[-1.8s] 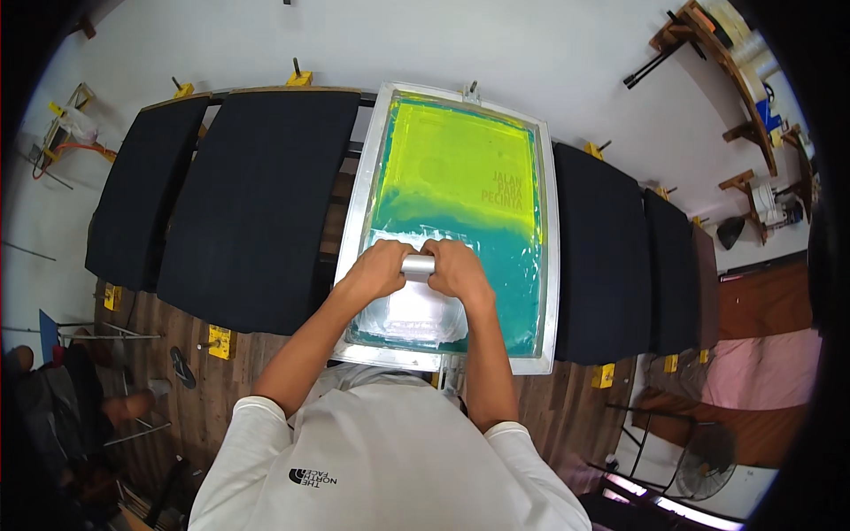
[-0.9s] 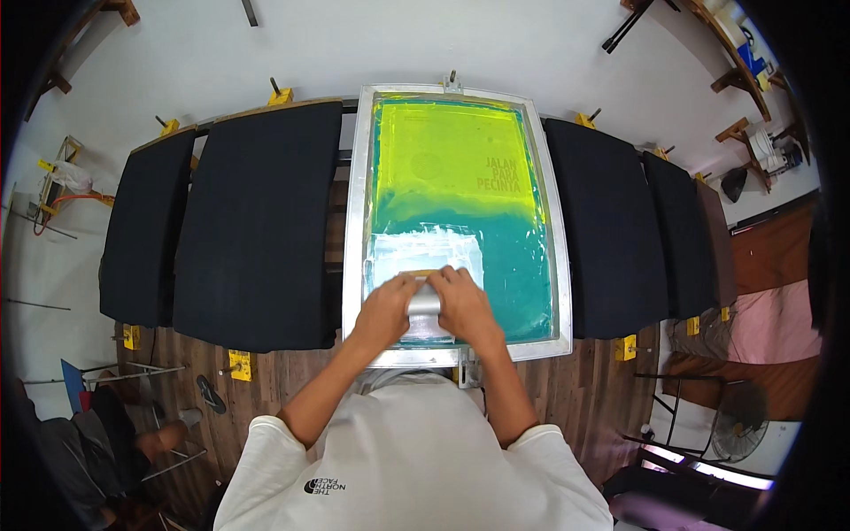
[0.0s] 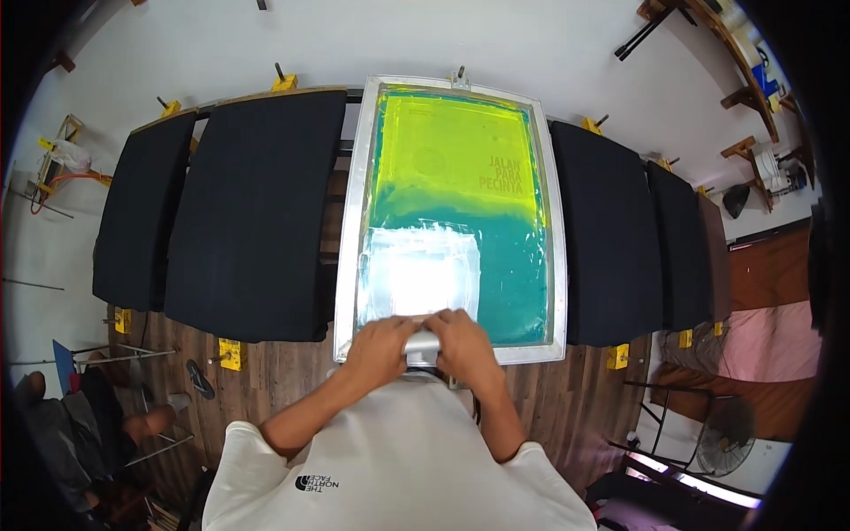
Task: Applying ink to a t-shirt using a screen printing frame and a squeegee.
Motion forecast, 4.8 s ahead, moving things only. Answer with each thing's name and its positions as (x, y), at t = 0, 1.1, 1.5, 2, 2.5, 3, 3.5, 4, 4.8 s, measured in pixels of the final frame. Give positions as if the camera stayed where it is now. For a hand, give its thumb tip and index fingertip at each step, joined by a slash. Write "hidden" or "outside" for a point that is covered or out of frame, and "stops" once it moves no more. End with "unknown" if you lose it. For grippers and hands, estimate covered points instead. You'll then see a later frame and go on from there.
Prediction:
aluminium-handled squeegee: (422, 342) (419, 339) (421, 278) (421, 294) (417, 337) (414, 254) (417, 260) (420, 303) (416, 333)
left hand: (395, 351)/(419, 323) (396, 349)/(414, 326) (398, 284)/(417, 269) (401, 300)/(416, 282) (392, 347)/(414, 323) (388, 264)/(410, 248) (393, 267)/(414, 250) (397, 308)/(415, 293) (403, 354)/(410, 322)
right hand: (446, 351)/(429, 327) (439, 347)/(430, 326) (442, 288)/(436, 272) (443, 300)/(433, 283) (438, 344)/(428, 326) (435, 265)/(426, 245) (437, 274)/(428, 254) (442, 314)/(430, 293) (433, 355)/(424, 321)

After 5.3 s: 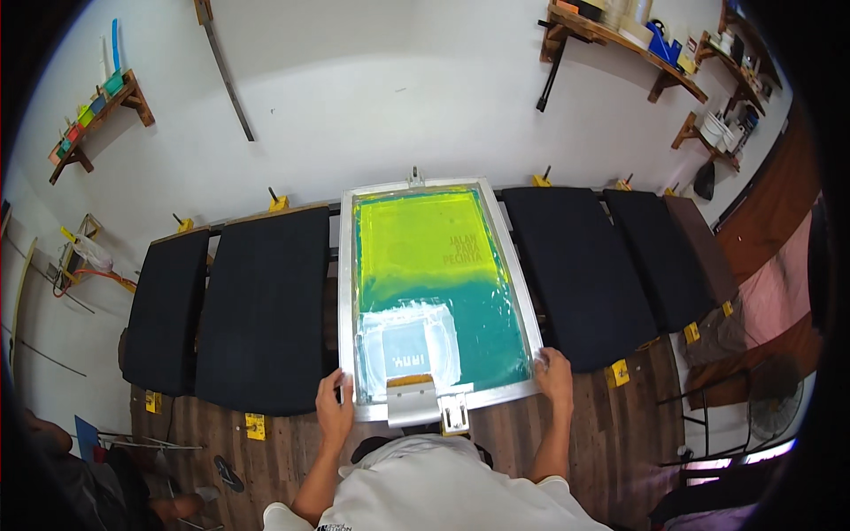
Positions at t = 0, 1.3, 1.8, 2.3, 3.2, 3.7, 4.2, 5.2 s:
green and yellow screen printing frame: (433, 292) (429, 289) (434, 290) (433, 292) (433, 292) (432, 293) (428, 294) (276, 272)
left hand: (355, 384)/(344, 373) (342, 372)/(350, 395) (342, 371)/(349, 386) (341, 369)/(344, 387) (340, 369)/(345, 383) (341, 368)/(345, 385) (332, 371)/(340, 394) (186, 345)/(205, 362)
right hand: (528, 365)/(534, 350) (540, 341)/(539, 352) (544, 338)/(541, 350) (546, 335)/(544, 346) (546, 335)/(543, 346) (549, 332)/(547, 348) (555, 338)/(552, 357) (411, 345)/(415, 364)

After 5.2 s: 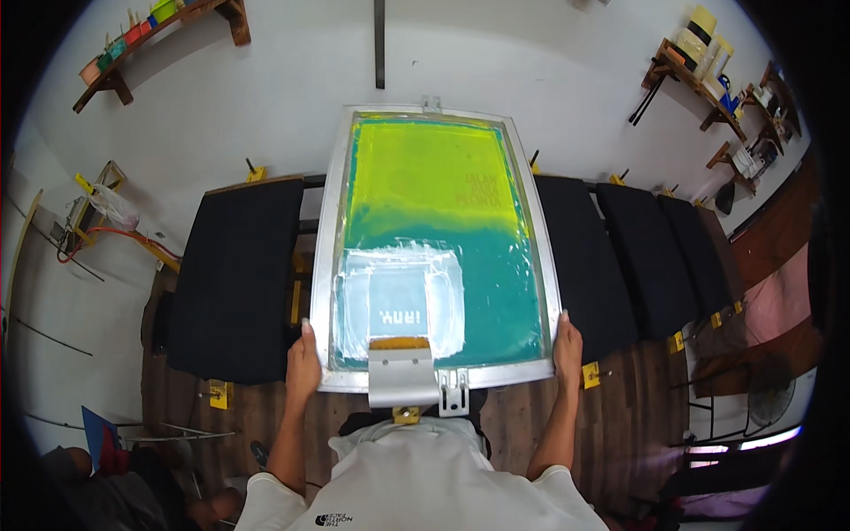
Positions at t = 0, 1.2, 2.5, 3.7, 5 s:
aluminium-handled squeegee: (401, 373) (401, 373) (401, 373) (352, 377) (354, 349)
green and yellow screen printing frame: (437, 236) (406, 264) stops
left hand: (306, 323)/(318, 339) (290, 334)/(301, 352) (293, 342)/(306, 355) (357, 411)/(350, 370) (348, 365)/(363, 345)
right hand: (566, 313)/(555, 329) (523, 320)/(517, 336) (509, 329)/(505, 345) (373, 416)/(369, 378) (386, 364)/(375, 346)

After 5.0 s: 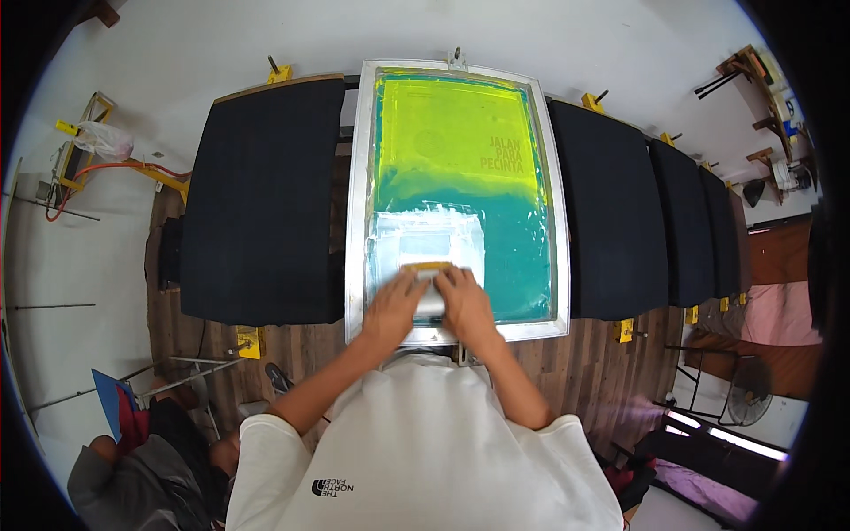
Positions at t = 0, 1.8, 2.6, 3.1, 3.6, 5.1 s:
aluminium-handled squeegee: (428, 289) (434, 264) (413, 264) (428, 263) (431, 311) (456, 262)
left hand: (403, 307)/(424, 282) (412, 272)/(428, 261) (392, 275)/(405, 255) (409, 272)/(424, 254) (403, 318)/(422, 296) (428, 267)/(445, 255)
right hand: (449, 305)/(439, 284) (452, 277)/(445, 259) (434, 264)/(419, 253) (451, 268)/(437, 254) (453, 322)/(439, 299) (473, 270)/(463, 251)

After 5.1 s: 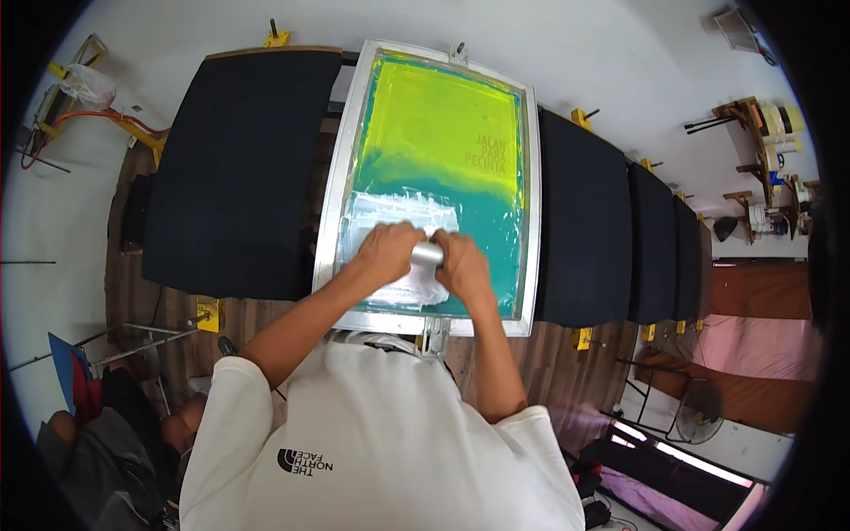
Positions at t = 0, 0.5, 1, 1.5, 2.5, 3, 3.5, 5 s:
aluminium-handled squeegee: (426, 252) (404, 255) (393, 309) (413, 274) (401, 240) (400, 289) (391, 311) (399, 263)
left hand: (399, 254)/(417, 244) (377, 258)/(401, 240) (368, 315)/(395, 289) (389, 272)/(408, 259) (380, 250)/(398, 236) (375, 295)/(393, 280) (366, 322)/(388, 300) (371, 269)/(394, 243)
right hand: (443, 261)/(436, 242) (421, 264)/(415, 245) (415, 319)/(405, 294) (428, 287)/(422, 263) (423, 254)/(415, 237) (418, 302)/(411, 280) (410, 326)/(404, 300) (421, 275)/(414, 251)

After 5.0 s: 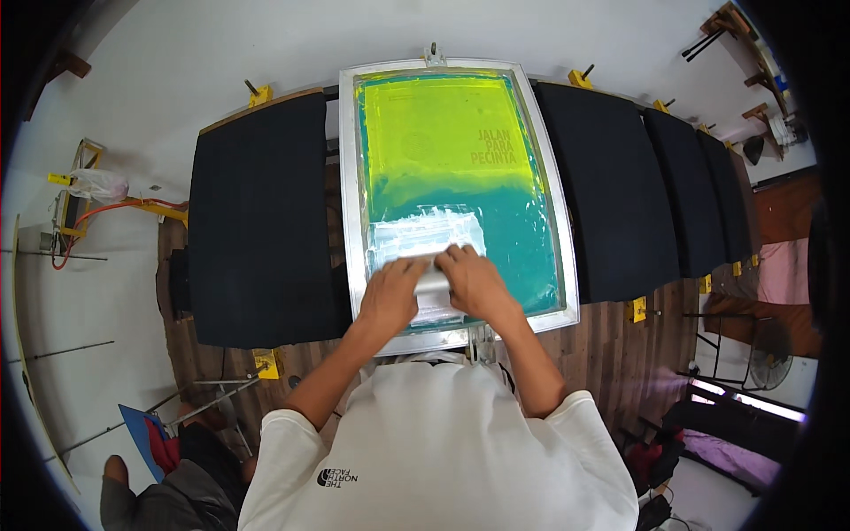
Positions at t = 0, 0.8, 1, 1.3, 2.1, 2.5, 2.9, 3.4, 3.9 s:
aluminium-handled squeegee: (432, 281) (433, 301) (433, 305) (431, 297) (425, 263) (431, 289) (435, 286) (442, 330) (444, 327)
left hand: (406, 293)/(422, 263) (406, 323)/(426, 291) (409, 322)/(428, 291) (408, 318)/(426, 290) (406, 273)/(421, 251) (406, 303)/(425, 275) (412, 300)/(428, 279) (413, 335)/(431, 311) (418, 333)/(434, 309)
right hand: (457, 288)/(444, 267) (456, 321)/(441, 293) (460, 318)/(444, 291) (455, 316)/(441, 288) (447, 272)/(436, 251) (452, 300)/(441, 278) (457, 292)/(445, 275) (463, 335)/(445, 311) (463, 338)/(446, 312)

